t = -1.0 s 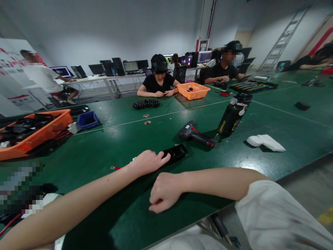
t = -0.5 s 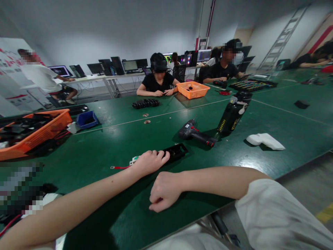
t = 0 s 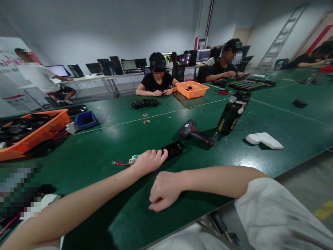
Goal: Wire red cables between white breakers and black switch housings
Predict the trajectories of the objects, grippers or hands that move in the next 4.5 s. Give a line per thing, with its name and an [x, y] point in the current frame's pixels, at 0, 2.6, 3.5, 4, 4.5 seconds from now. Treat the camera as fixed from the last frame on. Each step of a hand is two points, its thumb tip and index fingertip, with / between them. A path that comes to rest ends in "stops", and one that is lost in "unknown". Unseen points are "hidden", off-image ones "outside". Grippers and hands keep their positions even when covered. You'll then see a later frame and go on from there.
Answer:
black housing and white breaker assembly with red cables: [155, 156] [111, 150] [109, 150] [108, 148] [106, 153]
white breaker with orange switch: [42, 205] hidden hidden hidden [130, 155]
left hand: [160, 157]/[165, 151] [113, 143]/[110, 134] [112, 144]/[106, 135] [111, 144]/[100, 135] [110, 143]/[103, 139]

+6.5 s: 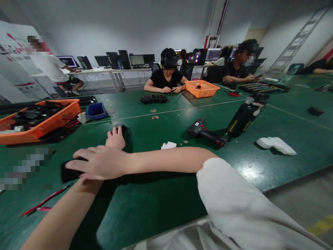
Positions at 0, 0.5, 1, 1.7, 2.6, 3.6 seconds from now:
black housing and white breaker assembly with red cables: [120, 139] [117, 146] [118, 146] [120, 144] [118, 149] [118, 150]
black switch housing: [74, 170] [179, 157] [176, 166] [180, 160] [180, 160] [185, 150]
long red cable: [46, 201] [46, 201] [46, 201] [34, 208] [161, 180] [169, 158]
left hand: [121, 138]/[120, 126] [121, 138]/[120, 127] [120, 138]/[119, 128] [125, 137]/[119, 130] [128, 134]/[121, 131] [127, 134]/[121, 134]
right hand: [80, 171]/[69, 167] [182, 160]/[176, 154] [178, 170]/[170, 164] [49, 208]/[49, 201] [174, 176]/[173, 175] [183, 157]/[178, 152]

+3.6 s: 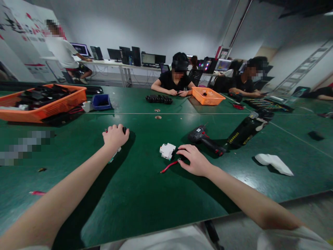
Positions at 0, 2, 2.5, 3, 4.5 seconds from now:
black housing and white breaker assembly with red cables: [118, 144] [118, 141] [119, 141] [119, 141] [83, 164]
black switch housing: [184, 154] [180, 142] stops
short red cable with ring terminal: [38, 193] hidden [24, 179] [28, 164] [178, 157]
left hand: [129, 129]/[123, 129] [128, 129]/[120, 128] [126, 130]/[123, 129] [126, 129]/[124, 129] [105, 148]/[104, 142]

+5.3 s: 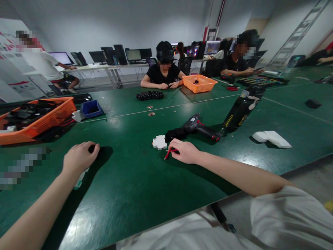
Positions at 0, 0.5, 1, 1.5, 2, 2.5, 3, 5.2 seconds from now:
black housing and white breaker assembly with red cables: [85, 165] [82, 167] [84, 167] [85, 165] [73, 171] [71, 176] [63, 189] [68, 179]
left hand: [100, 145]/[96, 147] [95, 142]/[98, 145] [94, 141]/[95, 147] [94, 141]/[95, 143] [86, 146]/[82, 152] [88, 152]/[84, 155] [82, 161]/[80, 164] [82, 156]/[79, 148]

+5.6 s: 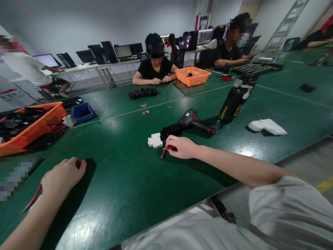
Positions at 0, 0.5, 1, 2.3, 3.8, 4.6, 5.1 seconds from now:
black housing and white breaker assembly with red cables: [60, 185] [61, 189] [60, 188] [48, 193] stops
long red cable: [163, 153] [163, 153] [163, 153] [167, 155] [174, 146] [172, 150] [170, 149]
short red cable with ring terminal: [170, 148] [169, 148] [169, 149] [170, 152] [177, 144] [176, 152] [174, 150]
left hand: [88, 161]/[80, 165] [85, 165]/[76, 171] [85, 165]/[76, 170] [152, 155]/[157, 144] [150, 148]/[149, 138] [151, 152]/[152, 145] [153, 149]/[150, 141]
right hand: [170, 151]/[167, 149] [169, 150]/[167, 149] [169, 152]/[167, 150] [171, 156]/[166, 151] [176, 147]/[177, 145] [174, 155]/[169, 148] [173, 155]/[169, 149]

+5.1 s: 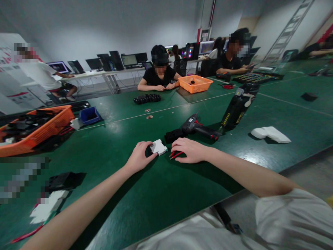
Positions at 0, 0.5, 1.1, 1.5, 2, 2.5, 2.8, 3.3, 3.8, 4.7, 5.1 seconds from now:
white breaker with orange switch: [159, 147] [152, 155] [155, 155] [157, 154] [158, 155] [156, 154] [155, 155] [164, 151] [165, 151] [170, 147] [170, 145]
long red cable: [174, 153] [174, 154] [173, 150] [170, 147] [173, 146] [171, 147] hidden hidden hidden hidden hidden
short red cable with ring terminal: [177, 155] [178, 155] [175, 154] [173, 154] [176, 155] [171, 167] [168, 167] [165, 173] [159, 158] [153, 149] [153, 150]
left hand: [156, 153]/[154, 145] [151, 155]/[151, 143] [149, 160]/[153, 146] [152, 158]/[155, 150] [152, 157]/[155, 150] [154, 179]/[162, 174] [163, 185]/[169, 179] [157, 173]/[153, 175] [153, 158]/[153, 159] [148, 146]/[151, 149] [149, 147]/[152, 151]
right hand: [177, 160]/[173, 154] [177, 160]/[174, 154] [180, 151]/[174, 148] [177, 150]/[177, 147] [186, 154]/[186, 152] [174, 162]/[165, 153] [171, 166]/[160, 157] [174, 154]/[176, 151] [174, 153]/[171, 148] [173, 151]/[171, 147] [173, 149]/[172, 144]

